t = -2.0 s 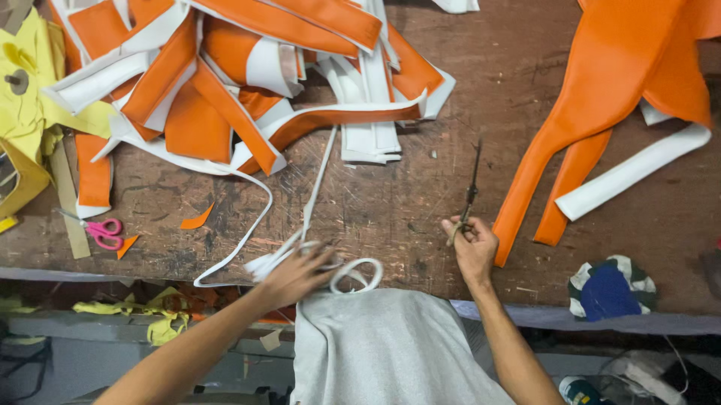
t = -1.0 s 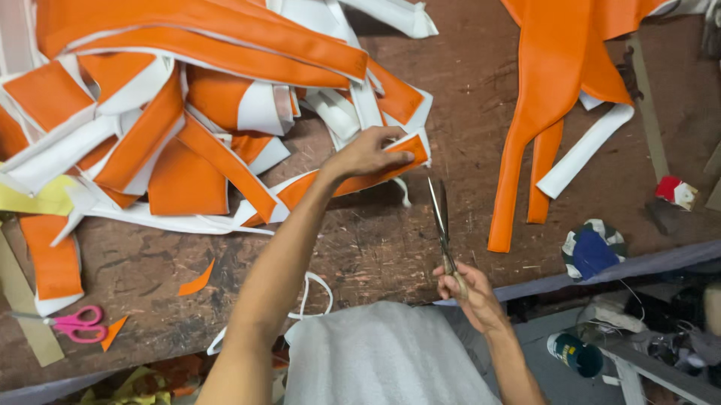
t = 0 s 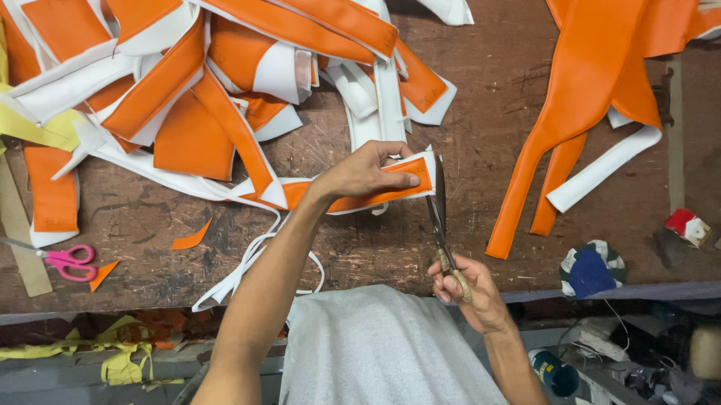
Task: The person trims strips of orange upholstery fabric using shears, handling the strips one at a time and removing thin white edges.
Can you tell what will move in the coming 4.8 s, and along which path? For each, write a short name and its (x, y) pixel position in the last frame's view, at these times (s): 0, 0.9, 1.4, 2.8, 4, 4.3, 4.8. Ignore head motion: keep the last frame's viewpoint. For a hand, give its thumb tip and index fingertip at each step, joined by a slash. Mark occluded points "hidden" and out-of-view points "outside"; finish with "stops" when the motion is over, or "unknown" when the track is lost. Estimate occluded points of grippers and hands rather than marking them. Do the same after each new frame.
large metal shears: (440, 234) (440, 232) (438, 231) (475, 193) (672, 239) (654, 196) (634, 145)
long orange strip with white backing: (254, 195) (251, 193) (248, 190) (279, 202) (462, 211) (481, 239) (459, 224)
bunch of thin white trimmings: (246, 270) (246, 270) (246, 270) (246, 270) (246, 270) (262, 261) (236, 317)
left hand: (416, 182)/(412, 176) (415, 185)/(415, 179) (413, 186)/(415, 178) (438, 245)/(433, 224) (388, 230)/(384, 199) (359, 205)/(372, 185) (232, 284)/(232, 277)
right hand: (445, 280)/(433, 274) (445, 278)/(436, 276) (443, 277)/(436, 278) (455, 238)/(456, 225) (642, 238)/(660, 230) (662, 230)/(665, 220) (621, 194)/(649, 182)

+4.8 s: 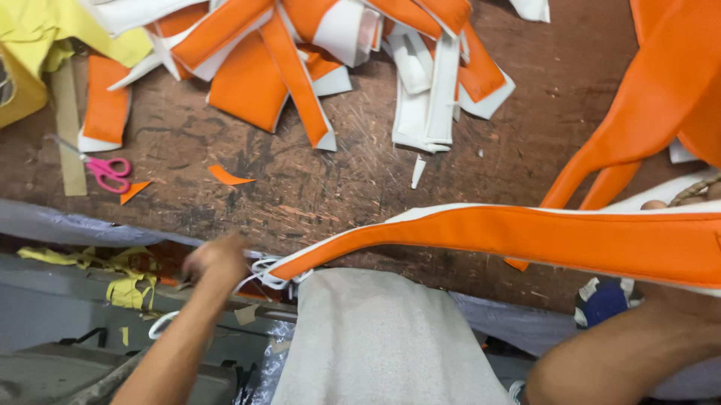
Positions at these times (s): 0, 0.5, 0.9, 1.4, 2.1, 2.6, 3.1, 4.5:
large metal shears: (696, 191) outside outside (615, 184) (475, 160) (472, 257) (465, 276) (468, 271)
long orange strip with white backing: (496, 231) (511, 232) (518, 245) (522, 187) (437, 5) (446, 71) (447, 90) (450, 92)
small tapered white scrap: (418, 171) (375, 184) (352, 232) (332, 251) stops
left hand: (252, 247)/(254, 240) (384, 213)/(385, 209) (358, 212)/(372, 196) (361, 228)/(371, 209) (430, 171)/(413, 174) (453, 206)/(457, 193) (447, 215)/(452, 205) (453, 217)/(457, 203)
right hand: (670, 240)/(706, 233) outside outside outside (447, 189)/(448, 185) (467, 292)/(457, 290) (468, 317)/(456, 319) (474, 312)/(460, 314)

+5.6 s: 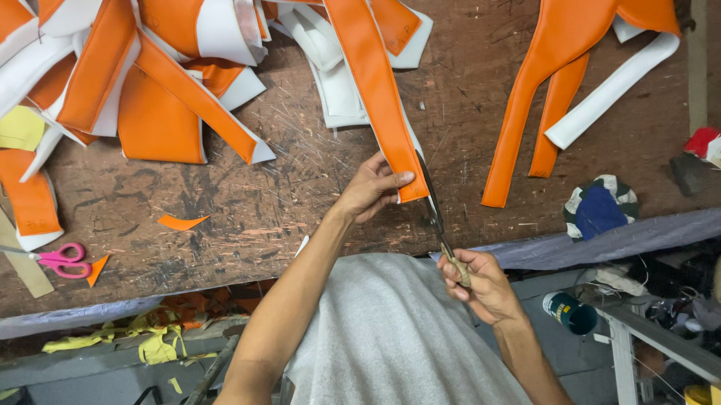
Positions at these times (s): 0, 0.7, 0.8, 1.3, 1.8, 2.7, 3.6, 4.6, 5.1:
large metal shears: (437, 223) (440, 228) (441, 229) (445, 217) (442, 218) (445, 217) (441, 200) stops
long orange strip with white backing: (357, 34) (368, 48) (370, 47) (376, 54) (377, 62) (393, 93) (390, 112) (395, 117) (397, 131)
long thin white edge offcut: hidden hidden hidden (450, 211) hidden hidden hidden hidden (418, 119)
left hand: (409, 175)/(410, 152) (412, 185)/(415, 160) (404, 163)/(404, 143) (413, 180)/(417, 156) (413, 186)/(417, 163) (422, 220)/(432, 197) (421, 242)/(431, 224) (411, 163)/(413, 148) (418, 188)/(419, 173)
right hand: (449, 267)/(441, 268) (450, 267)/(440, 266) (448, 267)/(439, 267) (451, 256)/(440, 259) (449, 259)/(439, 260) (450, 250)/(441, 249) (451, 236)/(443, 238) stops

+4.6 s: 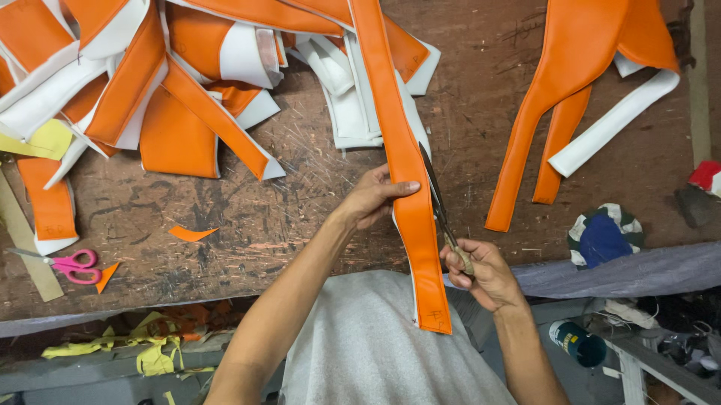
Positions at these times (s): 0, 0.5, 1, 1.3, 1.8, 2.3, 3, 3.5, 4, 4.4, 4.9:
long orange strip with white backing: (400, 141) (402, 154) (410, 168) (414, 175) (418, 179) (424, 212) (425, 242) (427, 246) (426, 251) (424, 254) (422, 273)
long thin white edge offcut: hidden (422, 142) (431, 157) (437, 170) (442, 172) (444, 173) (451, 197) (453, 197) (451, 200) (461, 205) (475, 212)
left hand: (415, 184)/(418, 170) (420, 208)/(422, 194) (425, 230)/(427, 212) (428, 234)/(429, 218) (437, 248)/(440, 232) (418, 156)/(417, 140) (423, 183)/(416, 150) (426, 187)/(421, 153) (425, 188)/(420, 150) (424, 184)/(421, 152) (423, 149)/(420, 110)

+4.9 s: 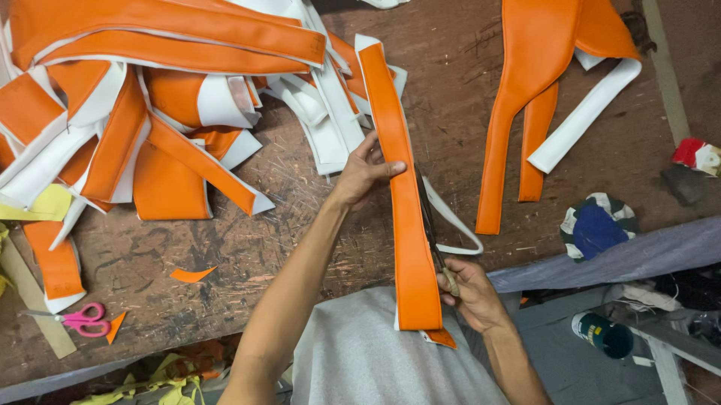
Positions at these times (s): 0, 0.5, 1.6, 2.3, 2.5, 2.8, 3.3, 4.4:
large metal shears: (433, 242) (431, 229) (428, 227) (433, 214) (430, 212) (430, 212) (435, 201) (424, 197)
long orange strip with white backing: (417, 287) (415, 302) (416, 302) (412, 309) (407, 310) (407, 312) (406, 323) (391, 322)
long thin white edge offcut: (456, 223) (459, 205) stops
left hand: (402, 167)/(396, 130) (407, 185)/(399, 138) (394, 142)/(389, 110) (407, 175)/(389, 112) (408, 177)/(391, 112) (408, 182)/(393, 116) (414, 187)/(409, 124) (403, 156)/(395, 114)
right hand: (438, 275)/(431, 273) (438, 263)/(424, 260) (431, 267)/(424, 262) (438, 257)/(424, 248) (435, 257)/(423, 252) (434, 255)/(424, 251) (436, 246)/(427, 243) (428, 245)/(419, 242)

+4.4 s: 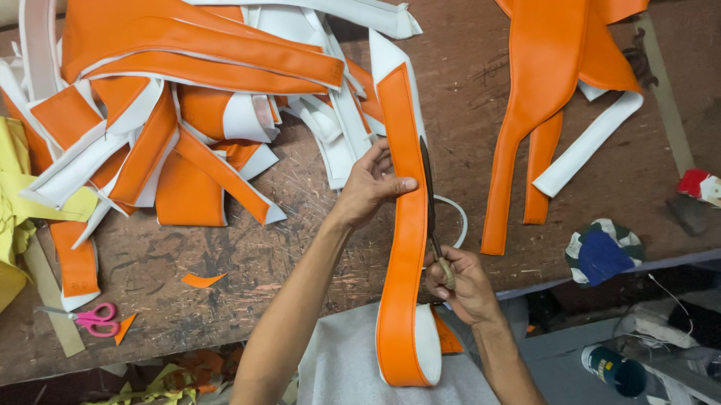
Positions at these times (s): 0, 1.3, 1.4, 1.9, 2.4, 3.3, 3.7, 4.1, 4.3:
large metal shears: (433, 223) (447, 213) (447, 215) (443, 217) (441, 217) (435, 221) (432, 226) (432, 234) (433, 233)
long orange strip with white backing: (397, 343) (394, 373) (395, 375) (396, 376) (395, 387) (352, 372) (279, 335) (294, 316) (293, 314)
white triangular tip offcut: hidden hidden hidden hidden hidden hidden (428, 162) (429, 178) (433, 182)
left hand: (414, 183)/(407, 144) (427, 239)/(429, 198) (429, 243)/(432, 203) (422, 170)/(422, 156) (422, 180)/(419, 167) (395, 162)/(395, 155) (396, 185)/(402, 184) (396, 197)/(399, 201) (397, 200)/(401, 205)
right hand: (435, 269)/(426, 266) (445, 257)/(438, 247) (447, 257)/(439, 248) (441, 260)/(437, 255) (443, 260)/(434, 252) (442, 272)/(434, 266) (442, 279)/(434, 270) (448, 289)/(437, 276) (452, 278)/(435, 273)

